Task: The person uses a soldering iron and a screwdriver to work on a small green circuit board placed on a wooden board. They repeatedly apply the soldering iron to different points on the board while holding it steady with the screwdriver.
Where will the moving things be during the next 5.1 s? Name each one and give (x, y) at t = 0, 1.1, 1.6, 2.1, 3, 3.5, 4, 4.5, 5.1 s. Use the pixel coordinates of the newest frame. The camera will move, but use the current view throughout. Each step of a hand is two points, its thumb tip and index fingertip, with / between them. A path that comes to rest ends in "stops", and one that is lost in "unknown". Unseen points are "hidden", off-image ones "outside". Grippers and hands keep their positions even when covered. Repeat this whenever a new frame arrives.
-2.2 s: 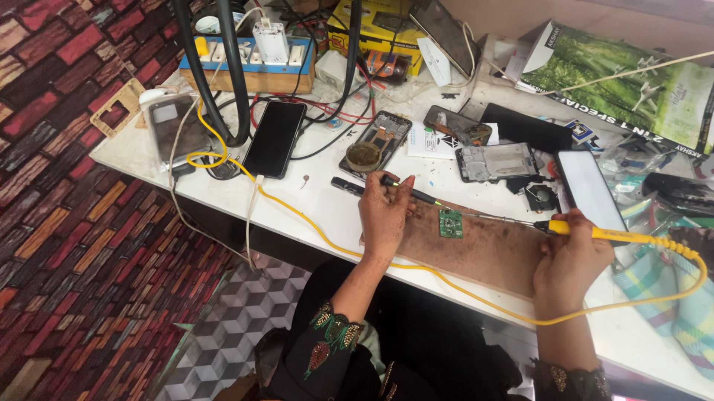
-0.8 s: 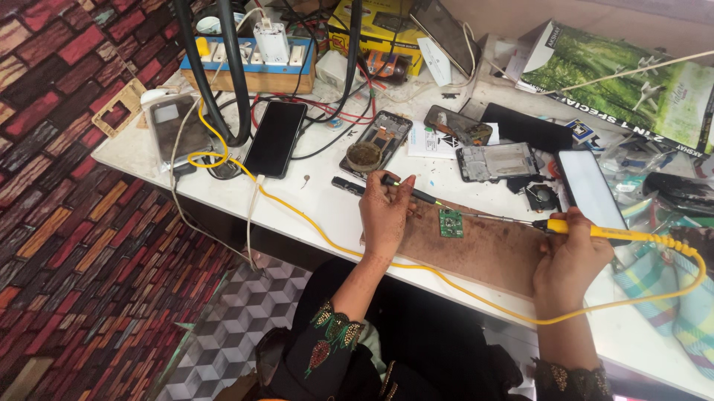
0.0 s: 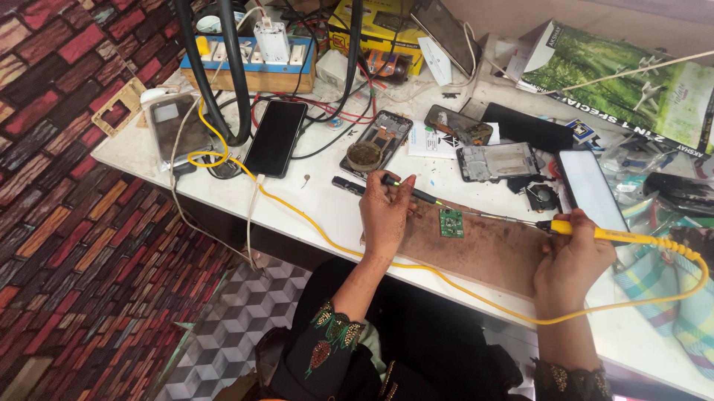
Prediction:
yellow soldering iron: (563, 228) (571, 229) (571, 229) (570, 229) (571, 229) (571, 229) (571, 229) (576, 231) (587, 263)
right hand: (581, 213)/(573, 215) (593, 218)/(584, 219) (593, 218)/(583, 220) (592, 217)/(581, 218) (592, 216)/(582, 218) (592, 217)/(584, 217) (593, 218)/(583, 218) (600, 219)/(584, 224) (610, 254)/(593, 254)

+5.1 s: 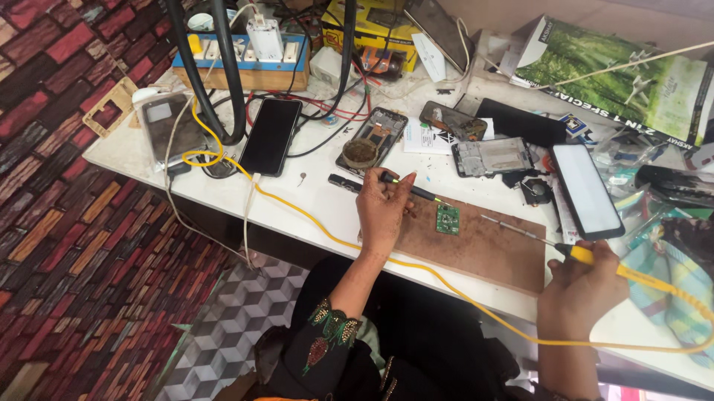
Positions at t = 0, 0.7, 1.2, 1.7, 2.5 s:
yellow soldering iron: (581, 255) (586, 279) (584, 277) (583, 277) (571, 291)
black and green screwdriver: (418, 190) (434, 217) stops
left hand: (414, 178)/(399, 179) (434, 200)/(419, 199) (436, 205)/(419, 202) stops
right hand: (604, 246)/(587, 247) (615, 275)/(597, 271) (614, 272)/(594, 271) (610, 273)/(591, 271) (594, 282)/(590, 280)

